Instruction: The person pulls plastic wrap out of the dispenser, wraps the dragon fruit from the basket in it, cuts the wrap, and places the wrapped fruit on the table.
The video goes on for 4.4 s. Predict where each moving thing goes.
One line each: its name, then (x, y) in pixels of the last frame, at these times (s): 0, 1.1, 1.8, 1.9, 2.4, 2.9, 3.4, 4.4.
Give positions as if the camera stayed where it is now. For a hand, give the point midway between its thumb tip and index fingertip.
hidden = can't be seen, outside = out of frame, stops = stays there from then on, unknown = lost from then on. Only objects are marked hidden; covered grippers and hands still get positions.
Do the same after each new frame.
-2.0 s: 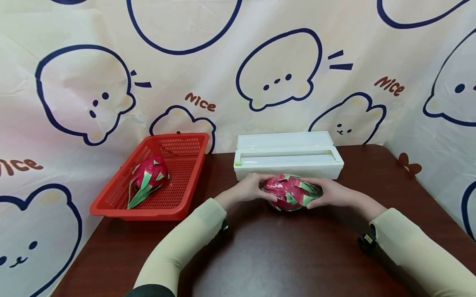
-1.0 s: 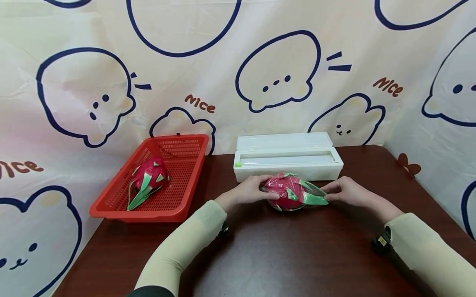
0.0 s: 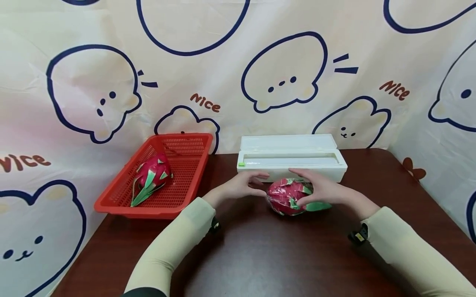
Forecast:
plastic-wrapped dragon fruit: (295, 197) (292, 199) (296, 199) (301, 198) (341, 191) (372, 181) (386, 179) (392, 171)
left hand: (264, 185) (263, 189) (254, 190) (254, 192) (258, 188) (267, 180) (278, 180) (296, 184)
right hand: (287, 186) (282, 195) (288, 195) (293, 194) (333, 187) (363, 176) (379, 172) (385, 161)

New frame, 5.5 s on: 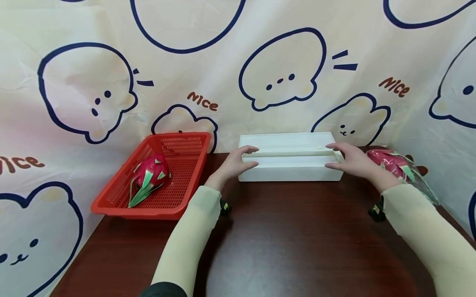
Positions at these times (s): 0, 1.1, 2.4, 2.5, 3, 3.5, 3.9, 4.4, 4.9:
clear plastic wrap sheet: hidden (289, 157) (290, 149) (290, 148) (291, 144) (293, 139) (293, 136) (295, 128) (295, 120)
left hand: (254, 157) (249, 158) (248, 145) (248, 143) (245, 132) (245, 120) (243, 111) (242, 94) (240, 81)
right hand: (321, 156) (319, 157) (321, 142) (322, 139) (326, 130) (333, 118) (336, 107) (342, 93) (346, 79)

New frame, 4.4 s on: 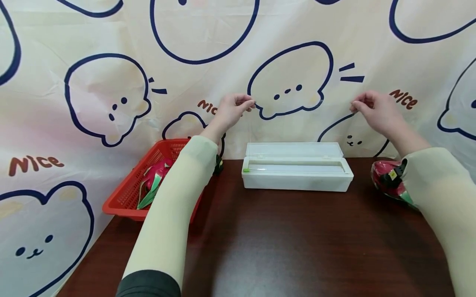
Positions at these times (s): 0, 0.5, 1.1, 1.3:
clear plastic wrap sheet: (301, 136) (301, 128) (302, 121) (303, 118)
left hand: (250, 102) (249, 90) (248, 73) (249, 69)
right hand: (348, 103) (351, 89) (356, 70) (361, 66)

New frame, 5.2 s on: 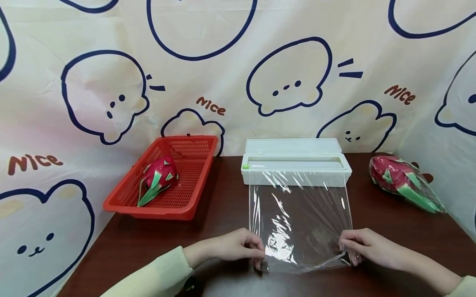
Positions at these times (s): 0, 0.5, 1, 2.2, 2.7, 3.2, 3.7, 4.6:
left hand: (259, 260) (254, 270) (253, 270) (258, 227) (258, 227) (248, 221) (194, 165) (158, 167)
right hand: (337, 247) (352, 272) (354, 265) (329, 225) stops

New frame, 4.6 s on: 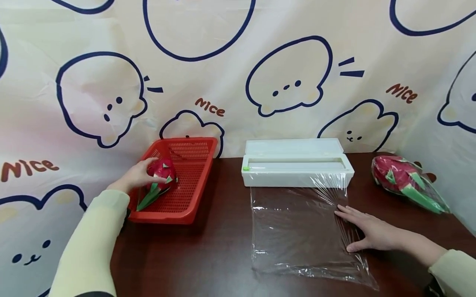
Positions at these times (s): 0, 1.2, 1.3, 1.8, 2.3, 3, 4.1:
red dragon fruit with green leaves: (159, 178) (167, 182) (167, 182) (166, 183) (160, 158) (209, 150) (289, 184)
left hand: (157, 170) (168, 178) (168, 179) (164, 177) (157, 153) (207, 148) (287, 184)

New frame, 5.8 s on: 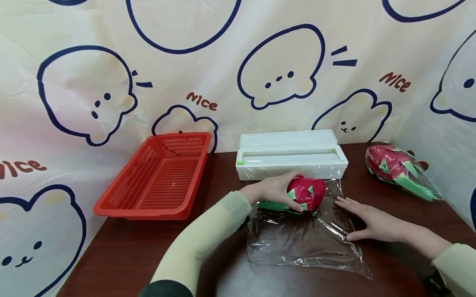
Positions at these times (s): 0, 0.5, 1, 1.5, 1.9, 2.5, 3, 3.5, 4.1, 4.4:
clear plastic wrap sheet: (300, 221) (300, 221) (300, 221) (300, 221) (300, 220) (300, 217) (299, 209) (299, 197) (298, 192) (298, 188)
left hand: (299, 192) (295, 187) (261, 213) (255, 264) (250, 263) (247, 259) (247, 242) (247, 217) (246, 185) (250, 172)
right hand: (335, 219) (342, 223) (343, 240) (347, 268) (351, 274) (353, 255) (357, 234) (354, 212) (344, 184) (335, 172)

